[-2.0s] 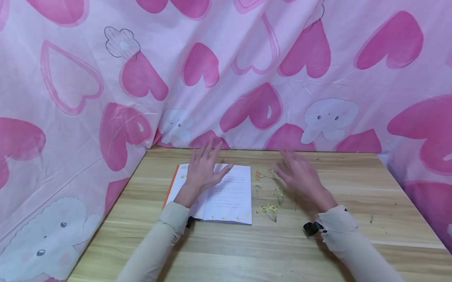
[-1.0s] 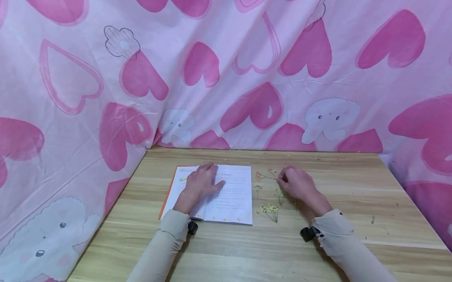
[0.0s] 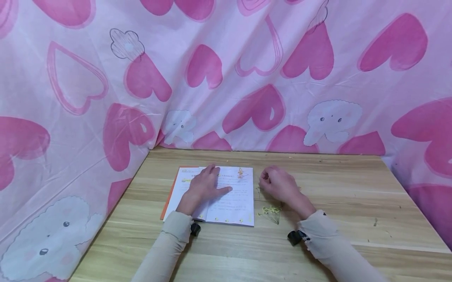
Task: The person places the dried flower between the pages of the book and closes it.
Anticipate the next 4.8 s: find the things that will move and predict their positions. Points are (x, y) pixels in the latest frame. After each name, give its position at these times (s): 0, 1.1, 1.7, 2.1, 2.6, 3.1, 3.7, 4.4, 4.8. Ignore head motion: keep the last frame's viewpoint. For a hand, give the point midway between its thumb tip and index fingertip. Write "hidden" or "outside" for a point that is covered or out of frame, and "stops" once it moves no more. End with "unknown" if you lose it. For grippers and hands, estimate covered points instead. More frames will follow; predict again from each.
orange dried flower sprig: (245, 175) (231, 179) (234, 180) (234, 180) (234, 180) (231, 181) hidden hidden hidden
left hand: (225, 180) (226, 181) (234, 182) (243, 194) (251, 209) (252, 202) (233, 182) (210, 174) (199, 177)
right hand: (264, 182) (246, 183) (249, 178) (250, 178) (250, 177) (253, 173) (249, 179) stops

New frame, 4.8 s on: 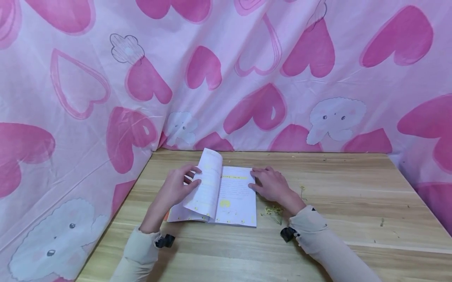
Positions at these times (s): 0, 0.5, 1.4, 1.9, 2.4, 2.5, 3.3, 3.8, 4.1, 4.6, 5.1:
small pale dried flower sprig: hidden hidden hidden hidden hidden hidden (261, 190) (263, 189) (262, 189) (261, 183) (252, 183)
left hand: (200, 179) (188, 181) (184, 190) (207, 183) (218, 183) (219, 183) (219, 181) (218, 181) (218, 181) (219, 181) (222, 185)
right hand: (251, 180) (250, 180) (251, 179) (251, 180) (253, 177) (260, 174) (265, 198) (273, 194) (275, 195) (273, 188) (261, 188)

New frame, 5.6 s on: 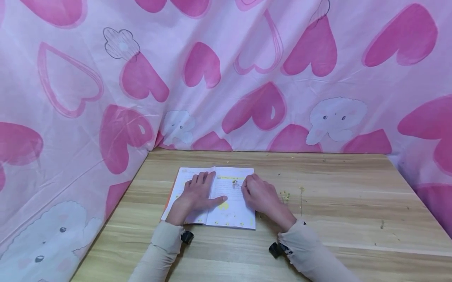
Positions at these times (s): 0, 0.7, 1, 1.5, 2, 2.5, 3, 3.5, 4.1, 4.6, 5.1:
left hand: (220, 185) (220, 185) (220, 185) (221, 186) (247, 206) (252, 209) (253, 209) (250, 200) (239, 189) (227, 176) (222, 173)
right hand: (245, 190) (242, 190) (250, 179) (250, 179) (250, 179) (250, 179) (252, 176) (253, 174) (251, 178) stops

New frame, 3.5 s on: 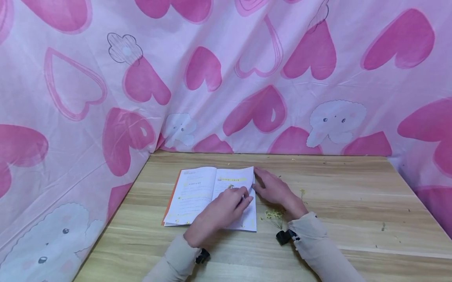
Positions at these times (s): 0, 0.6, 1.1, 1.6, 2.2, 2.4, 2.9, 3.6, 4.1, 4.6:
left hand: (251, 201) (239, 190) (228, 177) (223, 174) (205, 178) (198, 181) (192, 193) (213, 190) (216, 193) (216, 193)

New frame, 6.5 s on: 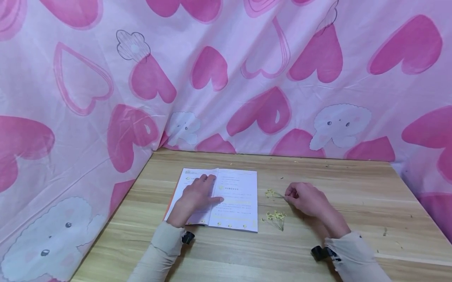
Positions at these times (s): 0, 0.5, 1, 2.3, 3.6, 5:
yellow dried flower sprig: (273, 193) (272, 193) (270, 189) (235, 185) (236, 189) (234, 186)
left hand: (219, 191) (219, 190) (218, 189) (216, 186) (226, 196) (249, 202)
right hand: (288, 200) (287, 199) (286, 196) (247, 193) (256, 184) (257, 182)

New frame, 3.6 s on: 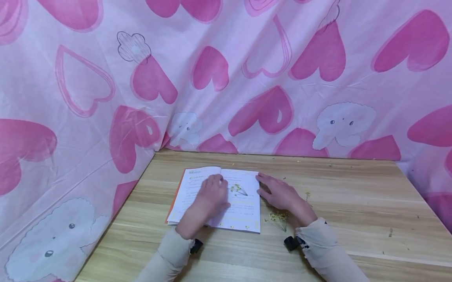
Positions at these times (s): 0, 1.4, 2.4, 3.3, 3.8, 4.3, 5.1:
left hand: (228, 197) (251, 202) (229, 176) (203, 182) (202, 190) (213, 184) (216, 189)

